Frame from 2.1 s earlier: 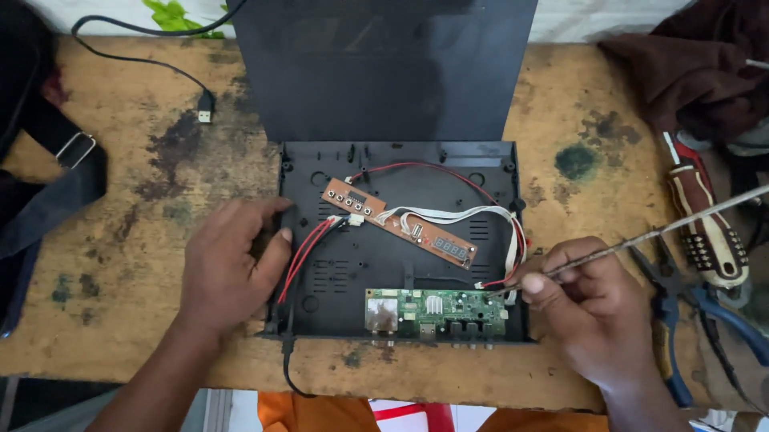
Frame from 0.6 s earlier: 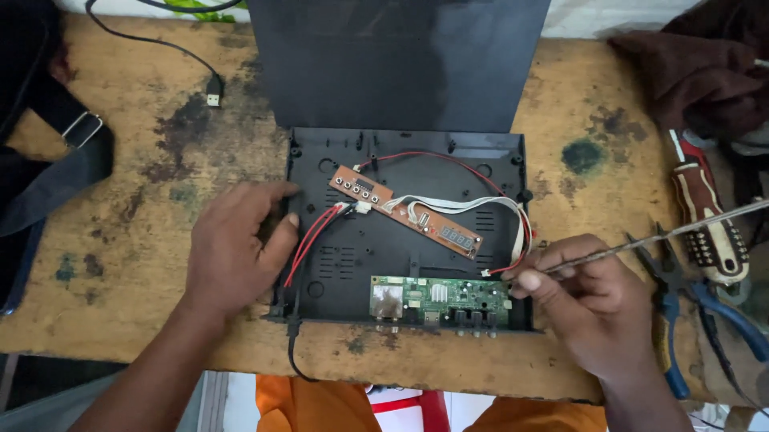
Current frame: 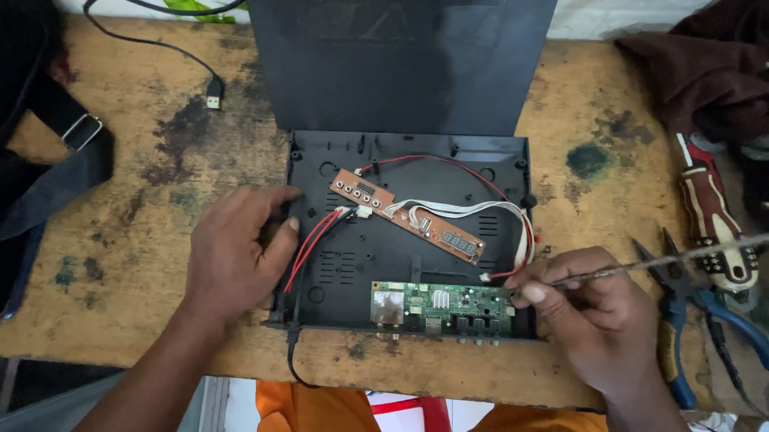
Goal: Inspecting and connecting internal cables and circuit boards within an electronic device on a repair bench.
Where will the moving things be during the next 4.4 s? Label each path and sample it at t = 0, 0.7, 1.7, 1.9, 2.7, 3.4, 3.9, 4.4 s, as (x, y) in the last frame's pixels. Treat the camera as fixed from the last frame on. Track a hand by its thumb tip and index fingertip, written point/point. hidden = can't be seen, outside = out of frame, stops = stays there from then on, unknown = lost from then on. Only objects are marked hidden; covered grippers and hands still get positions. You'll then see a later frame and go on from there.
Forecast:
open black device case with circuit boards: (406, 234) (406, 234) (410, 232) (407, 210) (410, 200) (412, 185) (405, 186) (405, 185)
long thin screwdriver with orange handle: (658, 262) (661, 259) (704, 256) (727, 265) (654, 335) (633, 341) (582, 325) (588, 339)
left hand: (288, 223)/(294, 197) (288, 222)/(293, 196) (281, 200)/(289, 178) (271, 186)/(266, 154) (276, 194)/(253, 150) (276, 167)/(264, 131) (279, 165)/(280, 137) (280, 167)/(289, 129)
right hand: (531, 287)/(542, 284) (526, 291)/(539, 286) (549, 281)/(562, 278) (555, 277)/(575, 274) (519, 298)/(533, 298) (502, 288)/(518, 290) (467, 285)/(481, 287) (470, 288)/(477, 298)

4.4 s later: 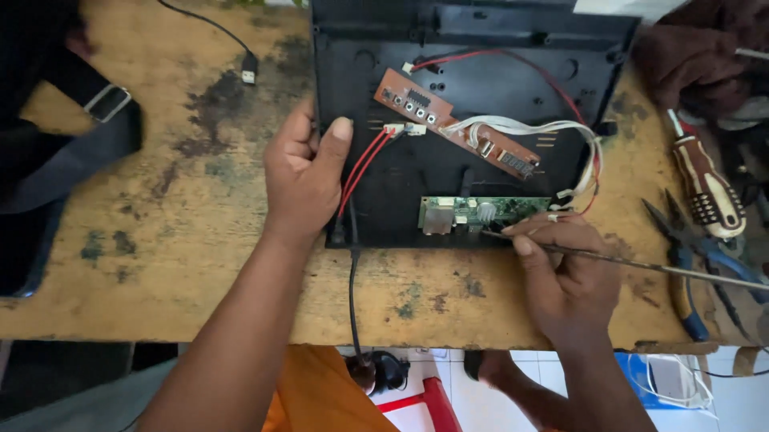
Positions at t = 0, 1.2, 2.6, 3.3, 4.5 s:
long thin screwdriver with orange handle: (643, 265) (631, 278) (617, 302) (602, 319) (608, 305)
right hand: (522, 237)/(530, 246) (521, 239)/(530, 247) (503, 251)/(498, 247) (493, 259)/(488, 270) (495, 236)/(501, 239)

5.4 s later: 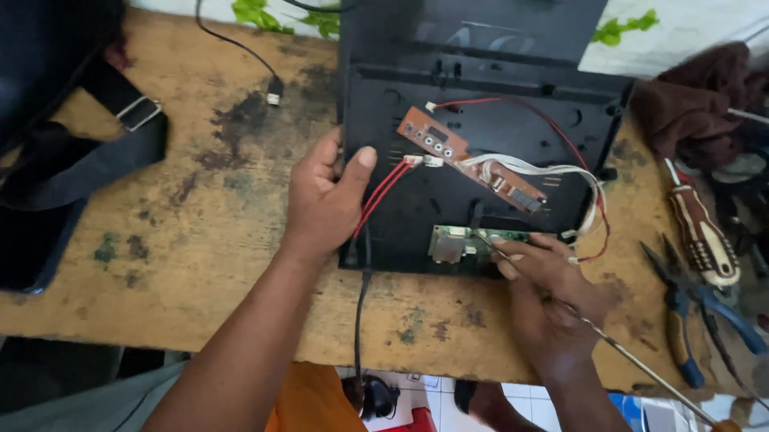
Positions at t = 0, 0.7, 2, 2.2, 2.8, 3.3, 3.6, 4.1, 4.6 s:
long thin screwdriver with orange handle: (610, 342) (621, 340) (637, 305) (623, 277) (617, 250) (621, 237) (625, 238) (635, 240) (625, 240)
right hand: (504, 262)/(512, 267) (498, 265)/(508, 267) (517, 252)/(521, 255) (493, 243)/(490, 235) (485, 233)/(480, 230) (506, 229)/(502, 229) (501, 232)/(492, 232) (517, 228)/(502, 234) (507, 232)/(505, 232)

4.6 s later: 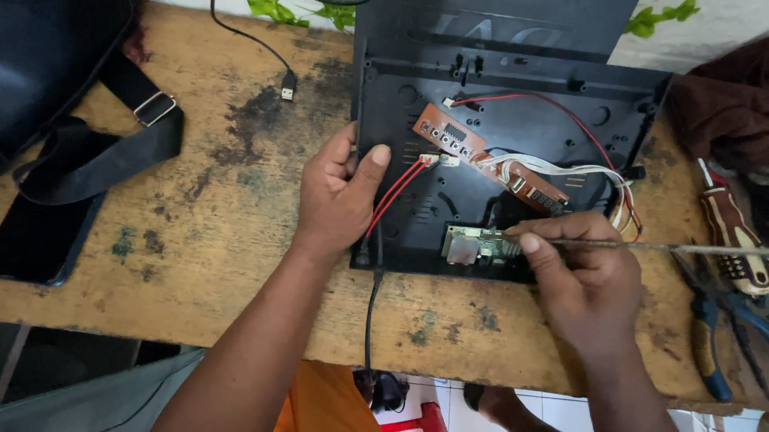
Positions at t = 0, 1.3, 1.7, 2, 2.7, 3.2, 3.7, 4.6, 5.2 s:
long thin screwdriver with orange handle: (655, 247) (657, 297) (658, 324) (658, 311) (699, 286) (678, 270) (664, 257) (684, 249) (682, 238)
left hand: (384, 150)/(390, 125) (383, 149)/(387, 123) (383, 150)/(386, 120) (383, 150)/(387, 122) (383, 150)/(386, 119) (385, 152)/(384, 113) (386, 152)/(384, 117) (373, 149)/(372, 119) (373, 148)/(371, 115)
right hand: (526, 234)/(524, 234) (551, 267)/(544, 267) (537, 281)/(548, 282) (531, 278)/(527, 272) (609, 268)/(595, 260) (555, 267)/(550, 257) (558, 252)/(547, 261) (552, 237)/(559, 238) (560, 233)/(563, 236)

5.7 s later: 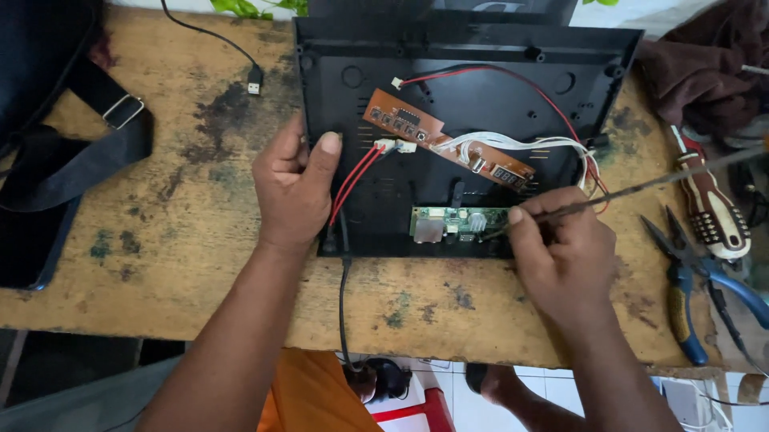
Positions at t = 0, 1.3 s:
long thin screwdriver with orange handle: (637, 188) (674, 347)
right hand: (524, 208)/(525, 210) (559, 276)/(560, 280)

